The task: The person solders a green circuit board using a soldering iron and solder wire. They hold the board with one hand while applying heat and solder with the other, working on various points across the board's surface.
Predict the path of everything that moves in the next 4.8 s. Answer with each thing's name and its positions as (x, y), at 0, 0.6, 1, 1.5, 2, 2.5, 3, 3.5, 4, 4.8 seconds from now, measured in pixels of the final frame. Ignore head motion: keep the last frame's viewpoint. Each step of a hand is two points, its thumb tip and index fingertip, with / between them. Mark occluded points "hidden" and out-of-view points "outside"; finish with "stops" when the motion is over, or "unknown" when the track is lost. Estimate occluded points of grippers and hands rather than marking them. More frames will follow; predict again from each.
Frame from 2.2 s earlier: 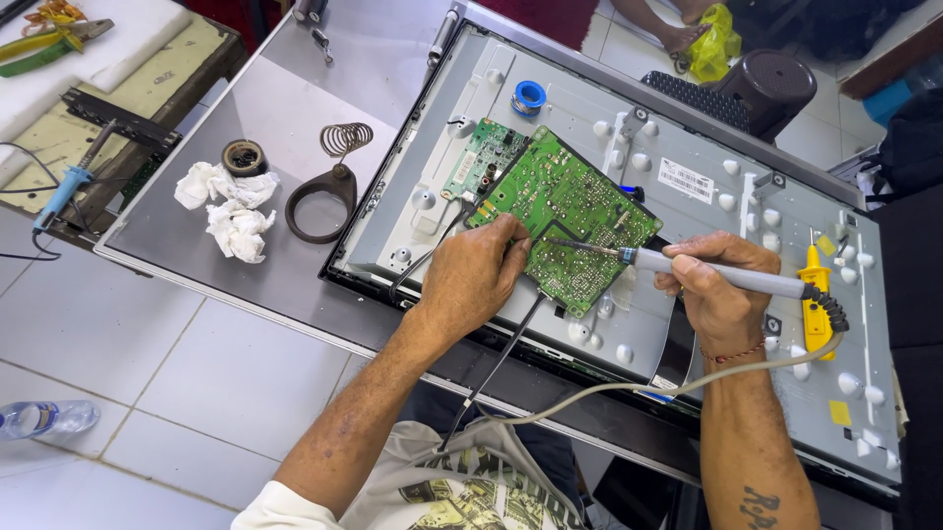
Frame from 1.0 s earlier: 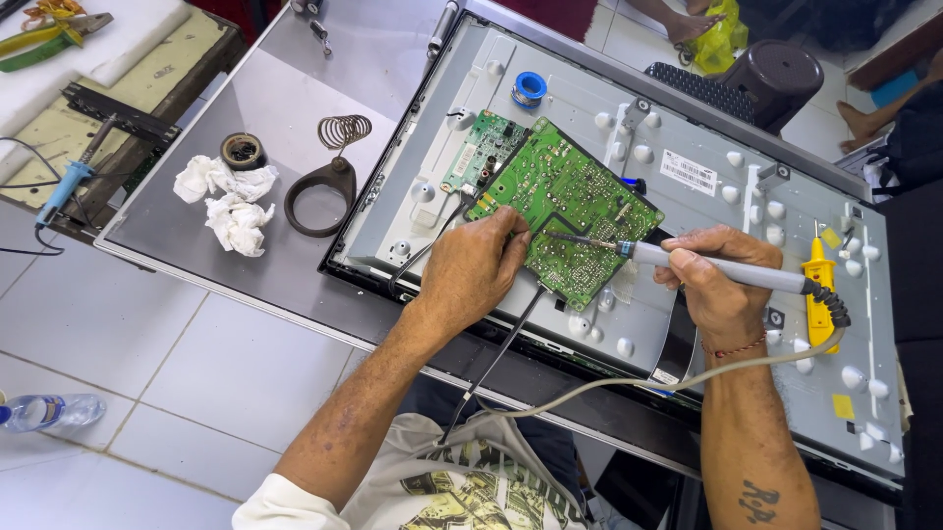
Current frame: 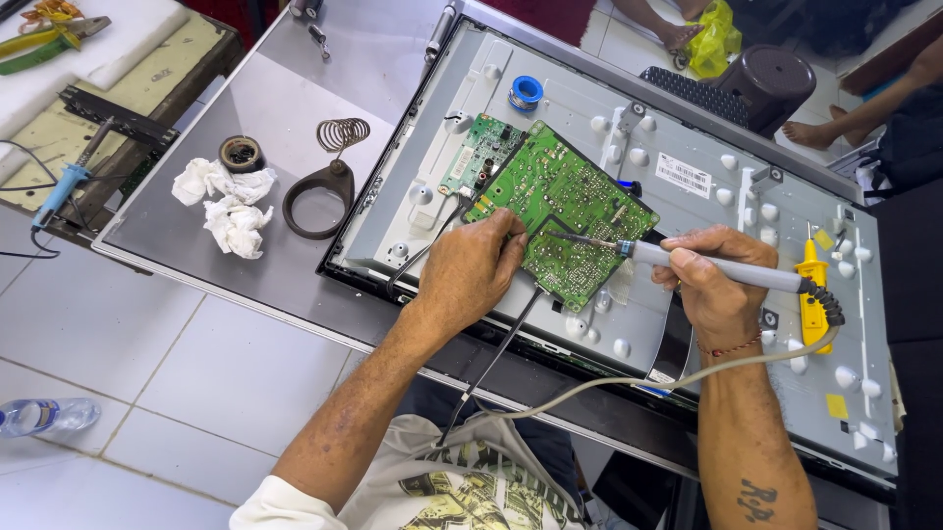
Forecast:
grey soldering iron: (706, 266) (717, 265) (726, 309) (723, 295) (716, 294) (714, 295) stops
thin solder wire: (530, 237) (533, 239) (534, 242) (553, 251) stops
left hand: (518, 239)/(517, 241) (522, 242)/(521, 241) (523, 244)/(522, 245) (544, 255)/(543, 253) stops
right hand: (678, 255)/(669, 244) (693, 258)/(685, 248) (713, 301)/(706, 287) (709, 288)/(701, 276) (702, 288)/(693, 272) (698, 286)/(690, 273) stops

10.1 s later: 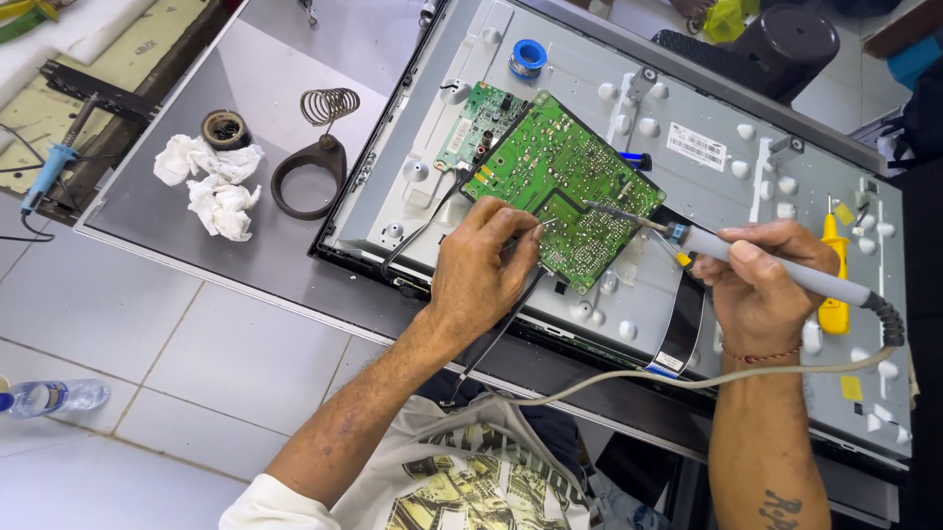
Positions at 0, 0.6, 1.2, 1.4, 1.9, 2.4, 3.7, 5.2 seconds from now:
grey soldering iron: (754, 261) (760, 263) (734, 281) (751, 293) (797, 227) (752, 214) (720, 202) (713, 203)
thin solder wire: (547, 224) (548, 204) (530, 224) (469, 176) (513, 194) (552, 163) (539, 160) (543, 160)
left hand: (538, 232)/(533, 228) (536, 215)/(540, 214) (516, 234)/(519, 233) (462, 182)/(458, 189) (504, 200)/(500, 211) (537, 169)/(544, 168) (532, 168)/(527, 163) (533, 166)/(530, 168)
right hand: (737, 252)/(725, 234) (743, 252)/(732, 236) (725, 271)/(715, 254) (747, 287)/(740, 268) (783, 220)/(776, 202) (733, 205)/(722, 193) (692, 187)/(683, 175) (688, 188)/(677, 177)

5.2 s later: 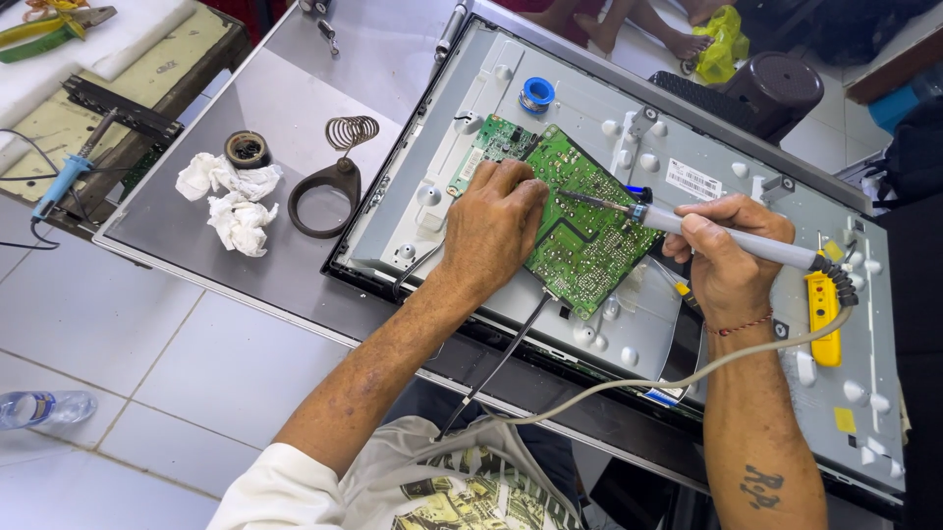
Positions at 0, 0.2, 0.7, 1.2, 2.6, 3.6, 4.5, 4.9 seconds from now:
thin solder wire: (553, 190) (554, 189) (554, 187) (555, 187) (530, 152) (526, 200) (524, 224) (522, 193)
left hand: (543, 195)/(540, 197) (545, 193)/(542, 197) (548, 191)/(544, 191) (549, 192)/(544, 192) (518, 154)/(519, 154) (519, 199)/(511, 200) (515, 225)/(505, 225) (511, 199)/(504, 201)
right hand: (689, 222)/(679, 210) (689, 222)/(679, 210) (688, 219)/(680, 210) (690, 218)/(679, 209) (695, 214)/(684, 207) (701, 218)/(691, 206) (700, 228)/(688, 212) (711, 236)/(699, 220)

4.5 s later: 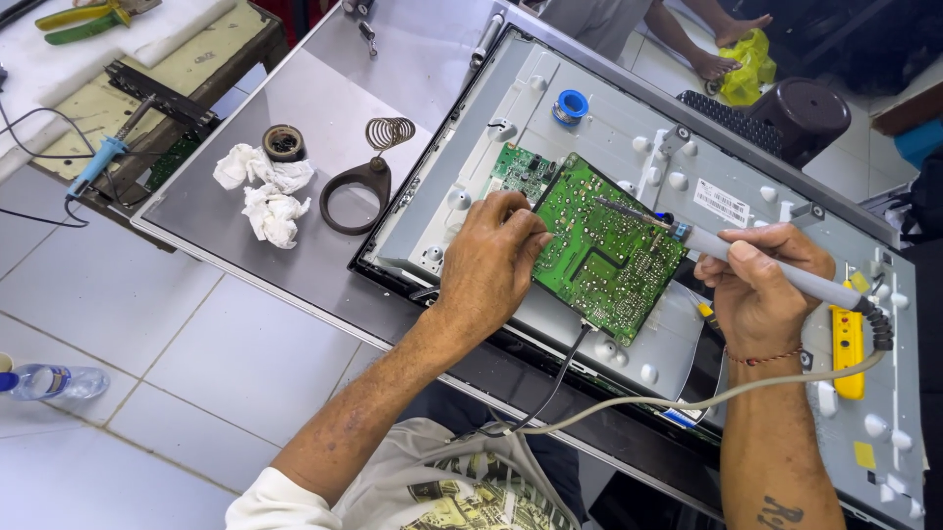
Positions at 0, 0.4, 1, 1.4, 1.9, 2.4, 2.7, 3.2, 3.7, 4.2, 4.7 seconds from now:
thin solder wire: (557, 234) (559, 204) (580, 221) stops
left hand: (548, 235)/(537, 234) (548, 209)/(540, 210) (572, 221)/(560, 221) stops

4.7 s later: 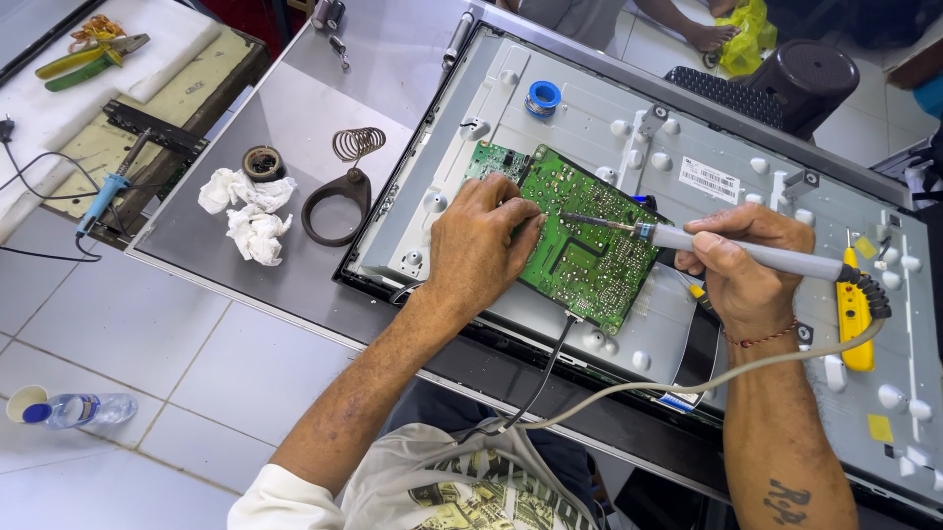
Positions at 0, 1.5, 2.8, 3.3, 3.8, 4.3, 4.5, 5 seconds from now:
grey soldering iron: (722, 249) (705, 259) stops
thin solder wire: (551, 215) (534, 242) stops
left hand: (542, 216)/(533, 218) (525, 245)/(516, 246) stops
right hand: (699, 237)/(694, 222) (685, 251)/(680, 235) stops

